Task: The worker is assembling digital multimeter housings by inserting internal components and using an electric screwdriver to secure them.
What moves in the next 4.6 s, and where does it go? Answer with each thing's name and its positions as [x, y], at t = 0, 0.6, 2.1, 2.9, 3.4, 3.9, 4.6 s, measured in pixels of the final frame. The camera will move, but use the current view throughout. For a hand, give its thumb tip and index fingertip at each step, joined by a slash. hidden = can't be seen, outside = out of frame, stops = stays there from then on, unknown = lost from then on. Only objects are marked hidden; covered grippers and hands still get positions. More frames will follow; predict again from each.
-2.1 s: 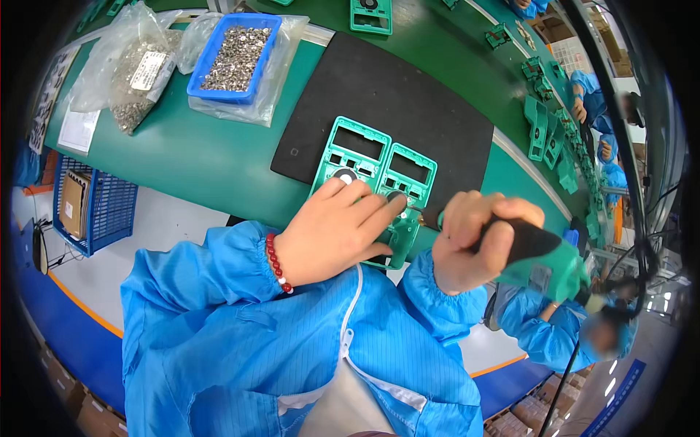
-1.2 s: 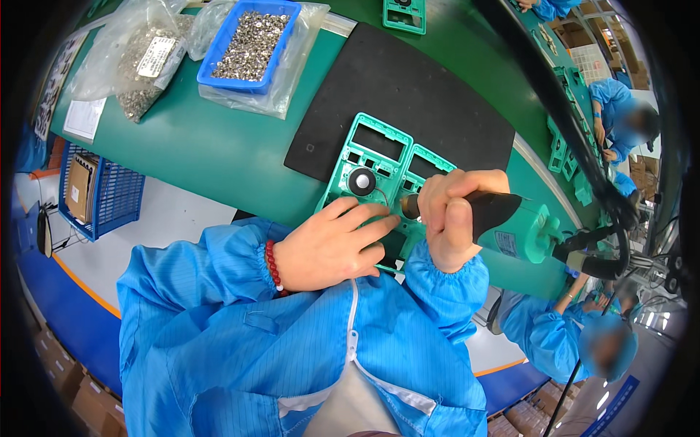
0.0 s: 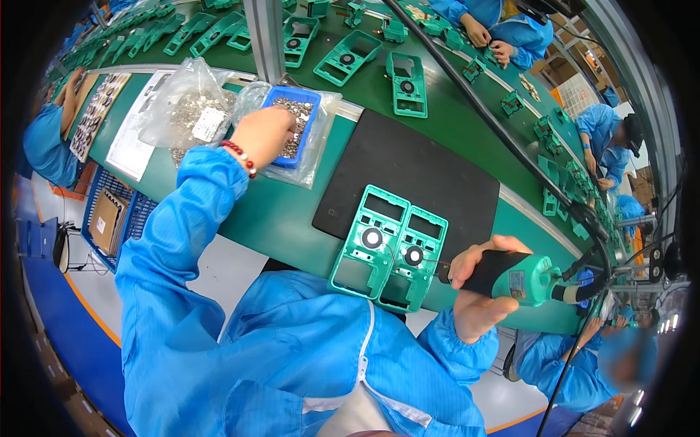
green and black electric screwdriver: [507, 275] [521, 254] [469, 262] [449, 233] [445, 228] [446, 221] [464, 287]
left hand: [287, 139]/[285, 137] [360, 225]/[361, 217] [374, 242]/[377, 197] [311, 147]/[302, 139] [379, 302]/[386, 293] [377, 299]/[385, 289] [378, 273]/[378, 259]
right hand: [518, 317]/[502, 234] [552, 302]/[516, 221] [458, 273]/[443, 222] [456, 232]/[435, 205] [434, 231]/[424, 207] [436, 221]/[424, 198] [471, 352]/[451, 263]

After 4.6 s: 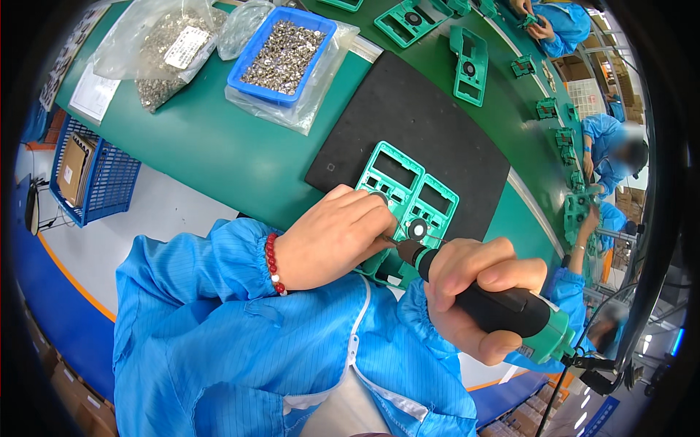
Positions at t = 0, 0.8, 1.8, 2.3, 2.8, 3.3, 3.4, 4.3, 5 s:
green and black electric screwdriver: [506, 309] [491, 280] [473, 252] [479, 254] [508, 306] [501, 310] [501, 310] [466, 226] [463, 209]
left hand: [379, 248]/[385, 234] [378, 220]/[406, 169] [318, 62]/[304, 58] [363, 236]/[377, 224] [368, 233]/[373, 223] [369, 243]/[385, 226] [371, 244]/[385, 225] [350, 231]/[371, 168] [364, 245]/[373, 176]
right hand: [499, 377]/[498, 278] [487, 340]/[477, 247] [462, 275]/[442, 216] [458, 270]/[449, 212] [505, 376]/[503, 271] [497, 385]/[494, 276] [499, 386]/[495, 275] [451, 241]/[432, 180] [426, 209]/[417, 168]

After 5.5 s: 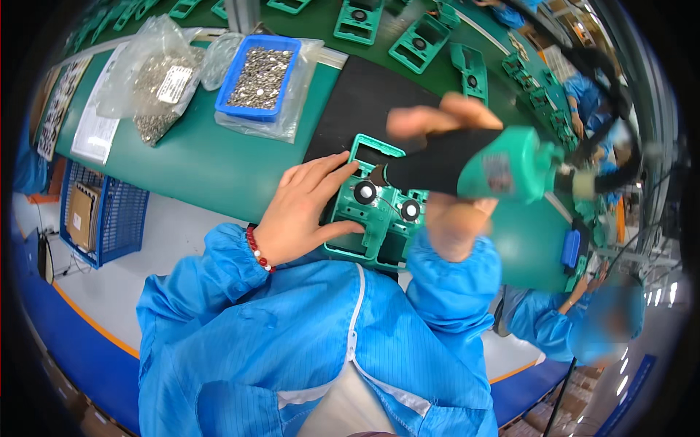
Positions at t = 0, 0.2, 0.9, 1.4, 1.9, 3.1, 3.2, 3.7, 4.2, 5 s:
green and black electric screwdriver: [465, 166] [548, 128] stops
green multimeter housing: [363, 197] [366, 197] [466, 212] [539, 134] [536, 128] [536, 128] [536, 128] [536, 128] hidden hidden
green multimeter housing: [407, 213] [407, 213] [495, 226] [557, 156] [547, 150] [547, 150] [547, 150] [547, 150] hidden hidden
green multimeter housing: hidden outside outside outside outside [276, 198] [273, 237] [356, 168] [351, 189] [361, 192]
green multimeter housing: [359, 17] [359, 17] [359, 17] [359, 17] [359, 17] [339, 197] [336, 231] [406, 202] [399, 212] [411, 209]
left hand: [356, 227]/[355, 164] [348, 216]/[351, 162] [346, 187]/[352, 156] [339, 98]/[347, 85] outside [212, 177]/[242, 161] [262, 224]/[284, 215] [368, 232]/[372, 226] [368, 276]/[386, 250] [259, 86]/[261, 76]
right hand: [450, 204]/[455, 100] [534, 231]/[528, 189] [450, 269]/[466, 263] [529, 148]/[537, 151] [494, 170]/[510, 157] [430, 295]/[425, 290] [391, 296]/[391, 288] [380, 234]/[383, 225] [374, 245]/[375, 235] [372, 257]/[371, 246]

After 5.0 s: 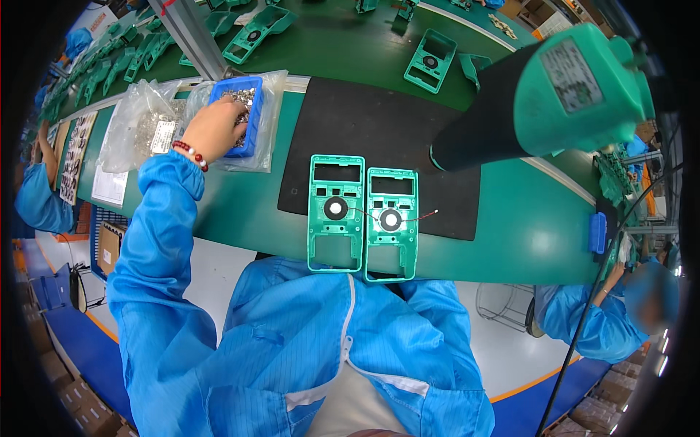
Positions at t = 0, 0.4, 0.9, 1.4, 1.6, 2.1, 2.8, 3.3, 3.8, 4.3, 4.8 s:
green and black electric screwdriver: [536, 104] [536, 104] [536, 104] [577, 163] [568, 146] [567, 179] [519, 236] [516, 248] [511, 238] [481, 236] [475, 232]
left hand: [242, 124]/[243, 113] [244, 119]/[245, 117] [234, 113]/[234, 109] [223, 104]/[233, 103] [237, 105]/[239, 105] [315, 206]/[308, 196] [348, 228]/[349, 214] [349, 232]/[349, 220] [339, 216]/[341, 190] [301, 195]/[319, 191] [322, 209]/[330, 194]
right hand: [383, 270]/[382, 259] [390, 279]/[387, 268] [417, 332]/[406, 314] [575, 201]/[567, 57] [573, 118]/[536, 33] [492, 168]/[437, 78] [372, 225]/[373, 189] [359, 242]/[372, 199] [344, 242]/[363, 193] [347, 217]/[360, 198] [348, 223]/[357, 198]

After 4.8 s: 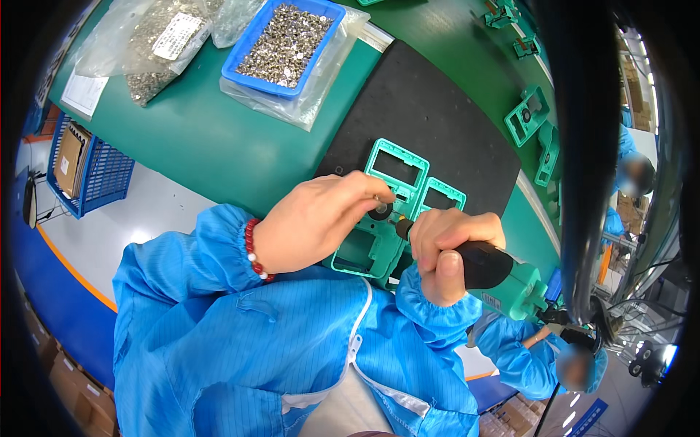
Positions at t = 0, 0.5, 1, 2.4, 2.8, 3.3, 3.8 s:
green and black electric screwdriver: [487, 268] [479, 259] [508, 298] [493, 236] [477, 232] [471, 212] [512, 265]
left hand: [368, 206]/[384, 193] [371, 227]/[383, 211] [384, 243]/[385, 225] [292, 38]/[283, 34] [321, 82]/[321, 74] [373, 260]/[378, 247] [375, 247]/[382, 234]
right hand: [426, 258]/[449, 238] [426, 261]/[439, 240] [481, 328]/[484, 285] [462, 216]/[473, 199] [444, 211]/[453, 199] [420, 193]/[439, 184] [532, 336]/[500, 243]

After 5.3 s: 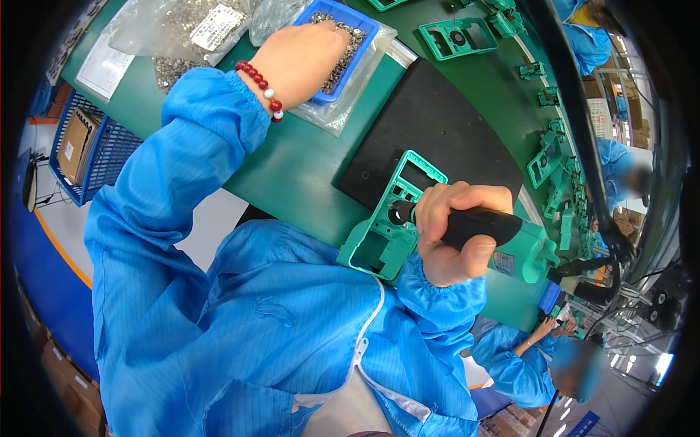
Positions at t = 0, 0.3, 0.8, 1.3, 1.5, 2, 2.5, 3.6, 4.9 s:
green and black electric screwdriver: hidden [489, 236] [488, 233] [541, 305] [526, 332] [524, 340] [537, 315] [519, 297] [512, 279]
left hand: [328, 51]/[337, 41] [356, 78]/[348, 63] [369, 243]/[366, 229] [379, 246]/[388, 238] [391, 250]/[401, 242] [396, 262]/[409, 251] [415, 222]/[433, 196] [382, 105]/[400, 89] [403, 266]/[419, 253]

